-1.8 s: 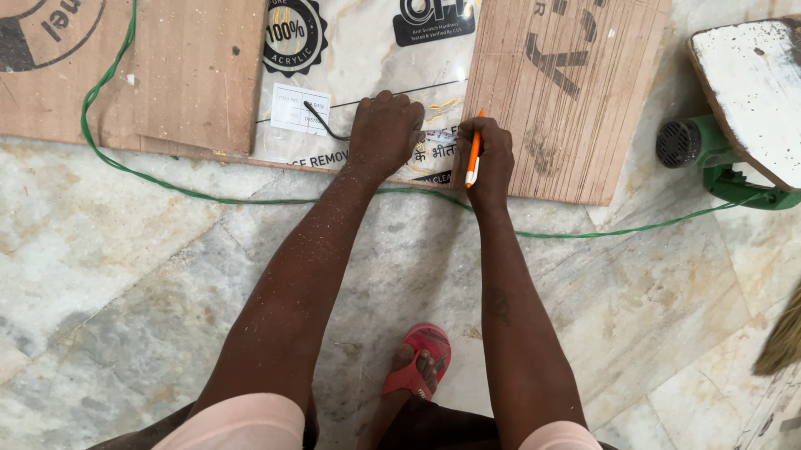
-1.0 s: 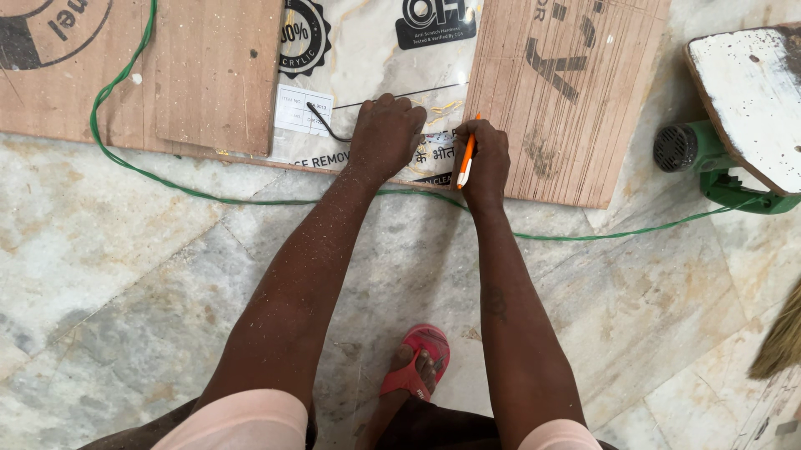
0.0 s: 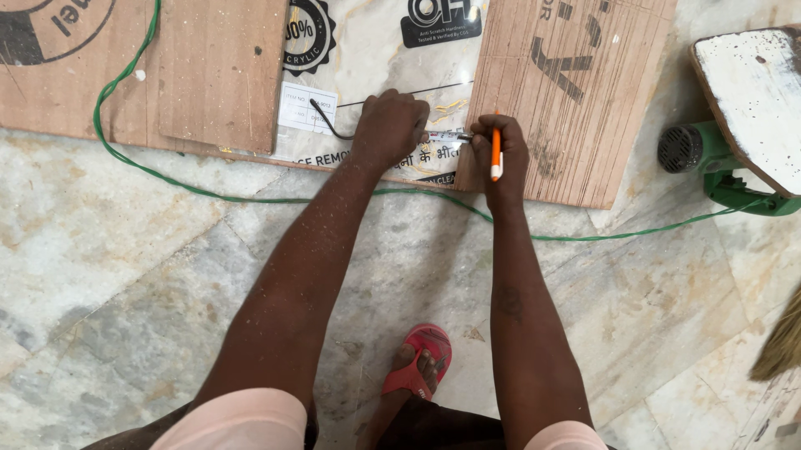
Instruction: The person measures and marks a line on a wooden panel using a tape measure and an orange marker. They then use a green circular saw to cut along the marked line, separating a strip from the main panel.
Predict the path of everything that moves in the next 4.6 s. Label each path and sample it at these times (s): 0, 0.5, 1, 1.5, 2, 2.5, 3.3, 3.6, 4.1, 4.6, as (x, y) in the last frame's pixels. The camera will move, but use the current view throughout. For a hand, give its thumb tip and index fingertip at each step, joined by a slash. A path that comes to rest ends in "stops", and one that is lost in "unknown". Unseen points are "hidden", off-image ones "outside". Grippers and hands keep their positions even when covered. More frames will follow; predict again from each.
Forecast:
orange and white marker pen: (496, 148) (496, 151) (482, 151) (470, 150) (476, 158) stops
left hand: (429, 138)/(416, 131) (437, 138)/(427, 126) (435, 136)/(429, 121) (433, 139)/(427, 133) (423, 134)/(421, 134) stops
right hand: (477, 136)/(482, 121) (475, 138)/(482, 122) (473, 137)/(479, 128) (471, 137)/(471, 128) (477, 145)/(471, 137) (479, 145)/(476, 138) (466, 146)/(474, 134) stops

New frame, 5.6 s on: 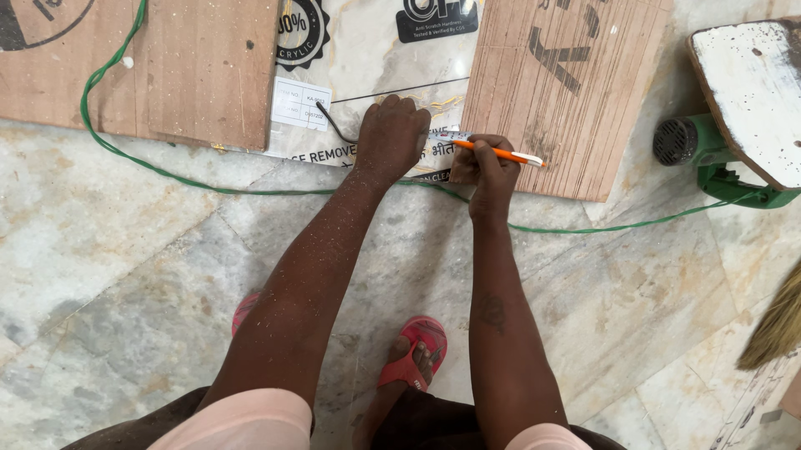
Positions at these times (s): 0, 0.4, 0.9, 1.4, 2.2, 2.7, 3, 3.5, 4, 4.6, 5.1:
orange and white marker pen: (498, 153) (482, 155) stops
right hand: (482, 142)/(473, 139) (463, 148)/(462, 145) (454, 148)/(457, 148) (456, 148)/(458, 149) (461, 146)/(462, 148) (456, 144)/(458, 145) stops

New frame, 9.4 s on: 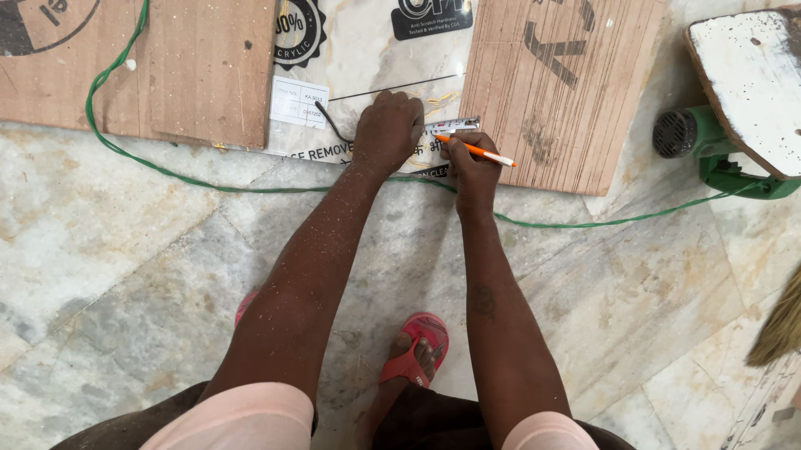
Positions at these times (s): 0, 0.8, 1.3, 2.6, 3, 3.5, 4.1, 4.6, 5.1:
orange and white marker pen: (476, 150) (475, 144) (550, 158) (480, 171) (483, 151) (481, 146) (479, 144) stops
tape measure with black strap: (399, 127) (398, 124) (399, 125) (402, 140) (396, 122) (393, 118) (396, 115) (398, 112) (399, 108)
left hand: (417, 124)/(413, 123) (416, 124)/(413, 124) (419, 128)/(415, 129) (416, 143)/(419, 135) (414, 125)/(410, 121) (403, 120)/(408, 115) (404, 116)/(411, 109) (403, 114)/(413, 104) (407, 106)/(415, 99)
right hand: (454, 139)/(456, 139) (453, 135)/(454, 136) (546, 138)/(534, 129) (466, 154)/(475, 154) (464, 135)/(468, 132) (465, 130)/(468, 127) (466, 134)/(465, 127) stops

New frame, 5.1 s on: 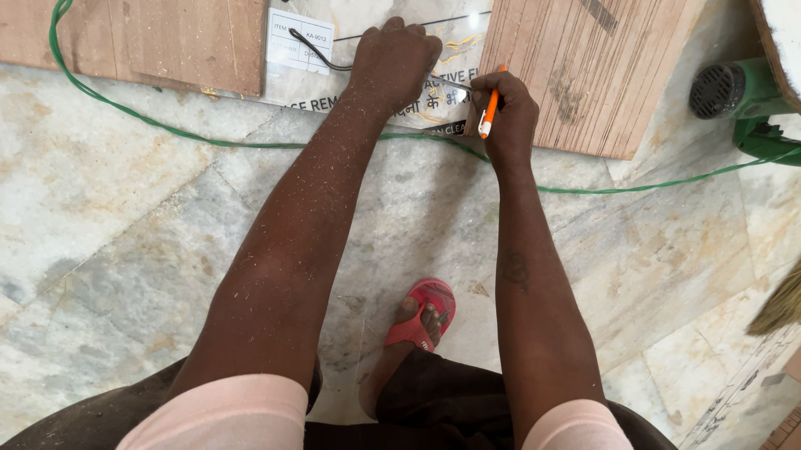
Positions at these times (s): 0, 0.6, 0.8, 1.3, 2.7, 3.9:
orange and white marker pen: (492, 105) (499, 104) (500, 106) (494, 109) (443, 120) hidden
tape measure with black strap: (407, 66) (407, 66) (409, 68) (413, 82) (417, 174) hidden
left hand: (416, 64)/(424, 57) (417, 63)/(423, 59) (417, 65)/(423, 59) (413, 77)/(423, 66) (413, 45)/(416, 55) outside
right hand: (478, 93)/(478, 87) (483, 92)/(482, 81) (484, 91)/(485, 79) (479, 98)/(483, 79) (402, 118)/(453, 69) unknown

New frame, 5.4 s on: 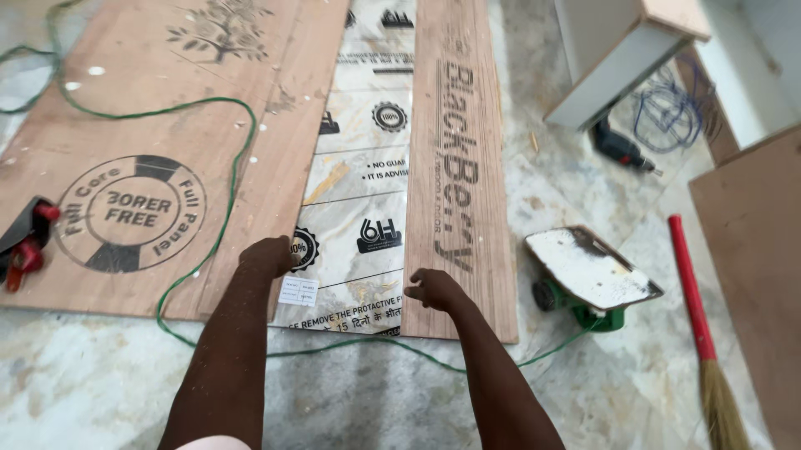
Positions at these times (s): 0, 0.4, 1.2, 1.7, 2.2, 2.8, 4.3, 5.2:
long narrow plywood strip: (293, 119) (293, 119) (293, 119) (293, 119) (293, 119) (293, 119) (337, 140) (377, 158)
green twisted power cord: (188, 344) (188, 344) (188, 344) (188, 344) (188, 344) (251, 389) (271, 398) (271, 398)
left hand: (298, 260)/(285, 250) (291, 269)/(278, 257) (336, 256)/(320, 238) (350, 250)/(342, 234) (380, 299)/(370, 283) (331, 385)/(330, 380) (277, 285)/(272, 289) (358, 309)/(349, 295)
right hand: (408, 291)/(416, 282) (420, 289)/(429, 279) (406, 292)/(409, 274) (419, 281)/(422, 267) (413, 273)/(414, 266) (372, 361)/(364, 354) (333, 304)/(341, 294) (367, 336)/(368, 326)

